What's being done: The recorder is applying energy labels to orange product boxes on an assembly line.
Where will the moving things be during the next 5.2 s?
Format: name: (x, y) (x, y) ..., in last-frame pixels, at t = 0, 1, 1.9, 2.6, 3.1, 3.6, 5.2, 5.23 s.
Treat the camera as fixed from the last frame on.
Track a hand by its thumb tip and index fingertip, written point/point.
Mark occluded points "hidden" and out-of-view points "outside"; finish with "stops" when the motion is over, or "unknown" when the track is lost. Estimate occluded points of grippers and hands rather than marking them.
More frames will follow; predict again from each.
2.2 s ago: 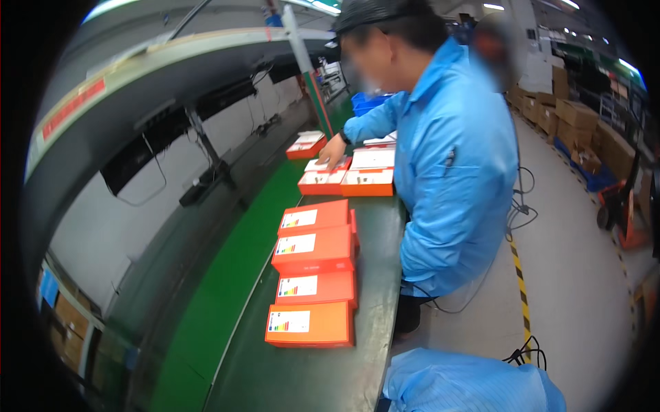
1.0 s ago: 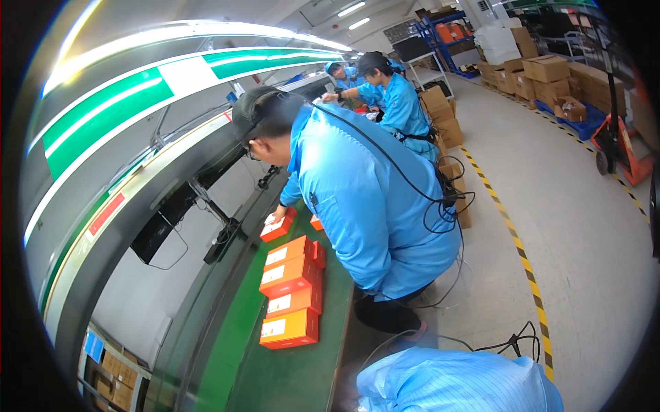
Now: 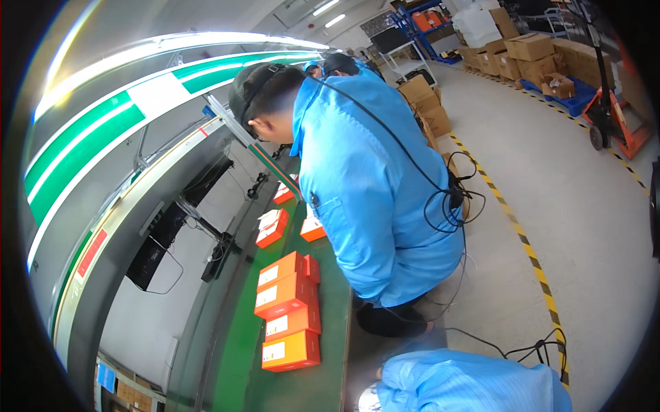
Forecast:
right hand: (381, 371)/(378, 363) (263, 115)/(270, 111) (380, 378)/(382, 376) outside outside outside outside outside

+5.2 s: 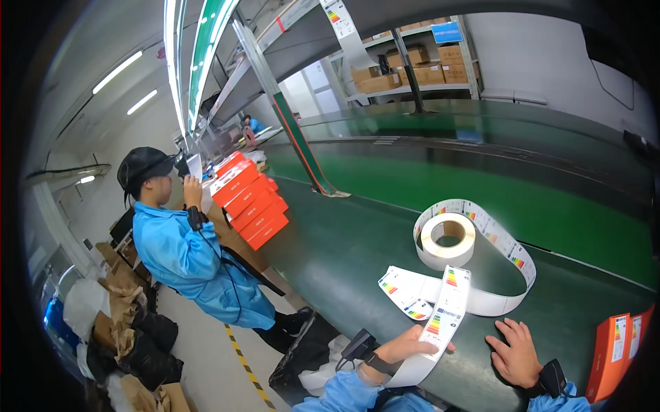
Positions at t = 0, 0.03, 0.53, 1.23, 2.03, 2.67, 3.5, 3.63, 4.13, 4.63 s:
strip of energy labels on a roll: (448, 309) (447, 309) (451, 308) (447, 295) (445, 298) (447, 301) (442, 304) stops
left hand: (436, 349)/(451, 335) (437, 349)/(451, 334) (439, 345)/(455, 339) (443, 329)/(455, 317) (441, 329)/(454, 318) (442, 336)/(457, 331) (438, 344)/(451, 337) stops
right hand: (494, 357)/(490, 341) (494, 357)/(490, 341) (501, 357)/(492, 342) (500, 347)/(497, 333) (505, 345)/(496, 335) (503, 352)/(499, 338) (501, 352)/(492, 340) (499, 351)/(491, 341) (492, 356)/(489, 344) (491, 359)/(488, 342)

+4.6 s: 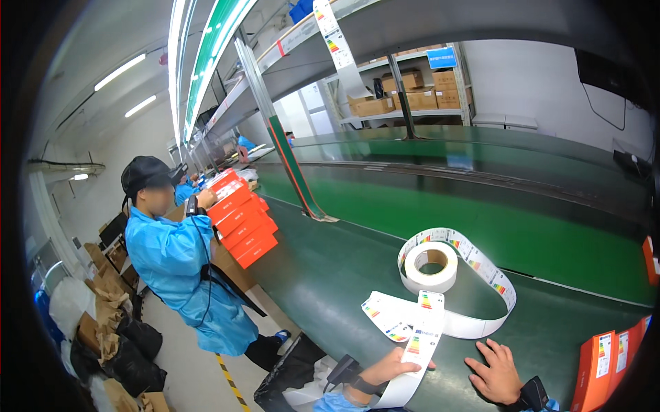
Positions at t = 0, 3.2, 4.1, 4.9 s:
strip of energy labels on a roll: (425, 330) (436, 328) (325, 337) (253, 293)
right hand: (471, 379)/(468, 363) (433, 345)/(426, 341) (398, 332)/(397, 341) (315, 241)/(326, 237)

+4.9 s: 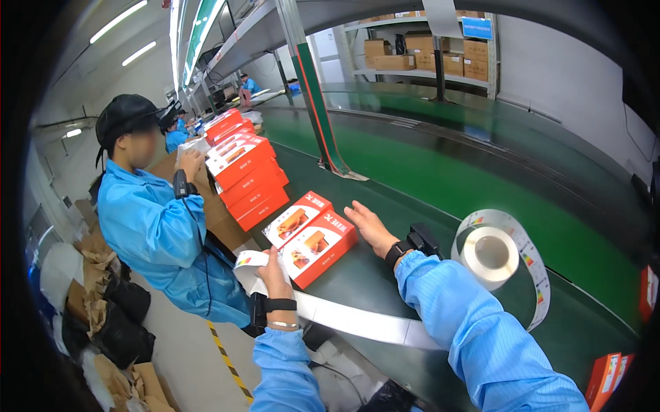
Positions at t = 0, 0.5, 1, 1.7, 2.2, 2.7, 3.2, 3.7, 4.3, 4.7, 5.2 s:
strip of energy labels on a roll: (258, 266) (259, 261) (269, 262) (514, 314) outside (471, 409) (470, 394) (459, 280) (489, 388) (472, 384) (476, 383)
orange product box: (295, 219) (296, 208) (317, 221) (571, 384) (557, 402) (560, 396) (551, 384) (542, 358) (553, 366) stops
orange product box: (317, 247) (319, 231) (337, 254) (596, 320) outside outside outside (519, 405) (542, 407) stops
left hand: (274, 247)/(270, 248) (285, 250)/(266, 246) (300, 255)/(288, 243) (539, 344)/(539, 302) outside outside outside (460, 299)/(463, 310) outside outside outside/(481, 397)
right hand: (346, 207)/(353, 201) (323, 210)/(334, 193) (348, 234)/(350, 215) (579, 380)/(608, 348) unknown

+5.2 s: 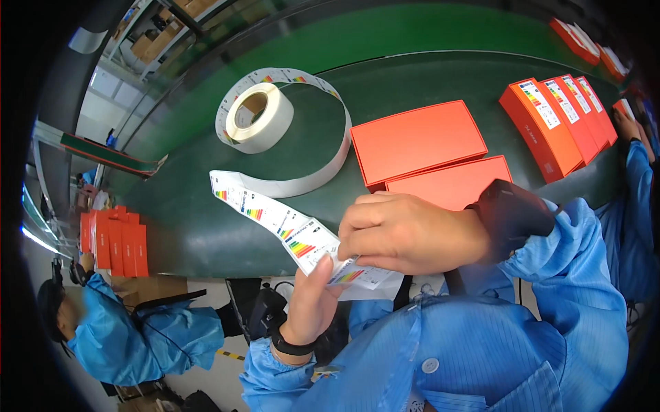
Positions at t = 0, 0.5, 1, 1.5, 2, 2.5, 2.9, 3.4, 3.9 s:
strip of energy labels on a roll: (294, 235) (290, 212) (295, 197) (306, 207) (304, 207) (303, 207) (304, 206) (304, 198) (297, 189)
energy label sticker: (356, 274) (384, 189) (406, 113) (382, 131) (380, 132) (379, 131) (382, 135) (389, 134) (389, 134)
energy label sticker: hidden hidden (308, 205) (340, 229) (340, 232) (341, 232) (341, 231) (335, 218) (335, 217)
left hand: (332, 266)/(342, 237) (308, 217)/(333, 206) (338, 220)/(341, 188) (373, 231)/(382, 211) (373, 231)/(381, 215) (372, 233)/(382, 212) (373, 231)/(380, 206) (368, 225)/(368, 198) (359, 241)/(358, 214)
right hand: (364, 267)/(350, 255) (395, 261)/(391, 248) (399, 111)/(363, 100) (378, 139)/(329, 114) (378, 139)/(328, 113) (374, 137)/(326, 114) (375, 139)/(328, 120) (395, 125)/(379, 99) (341, 206)/(319, 181)

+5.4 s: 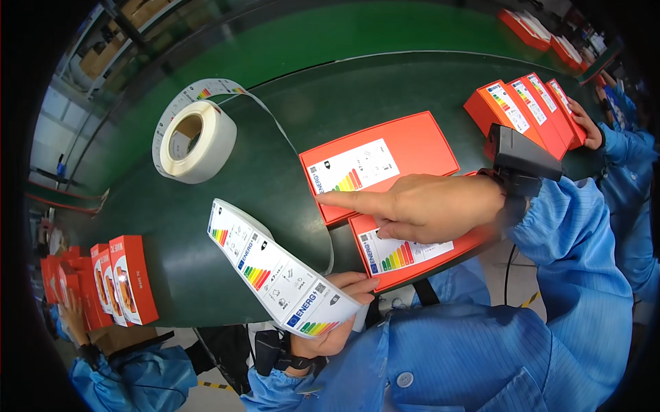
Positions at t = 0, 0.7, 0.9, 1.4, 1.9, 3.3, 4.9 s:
strip of energy labels on a roll: (273, 278) (276, 268) (272, 269) (269, 269) (256, 257) (168, 330) (140, 329)
orange product box: (378, 165) (378, 165) (378, 165) (378, 165) (394, 158) hidden hidden
orange product box: (423, 247) (423, 247) (423, 247) (423, 247) (406, 231) hidden hidden
energy label sticker: (353, 170) (353, 170) (353, 170) (353, 170) (369, 165) hidden hidden
energy label sticker: (405, 250) (404, 250) (384, 255) (398, 240) (372, 240) hidden hidden
left hand: (353, 307)/(371, 296) (357, 306)/(371, 296) (359, 307)/(360, 294) (357, 308)/(368, 290) (338, 242)/(328, 228) (150, 326)/(137, 319) (108, 305)/(105, 297)
right hand: (390, 230)/(335, 194) (386, 230)/(326, 198) (386, 234)/(330, 210) (432, 221)/(420, 170) (434, 177)/(432, 154) (559, 57)/(554, 35) (138, 273)/(144, 251)

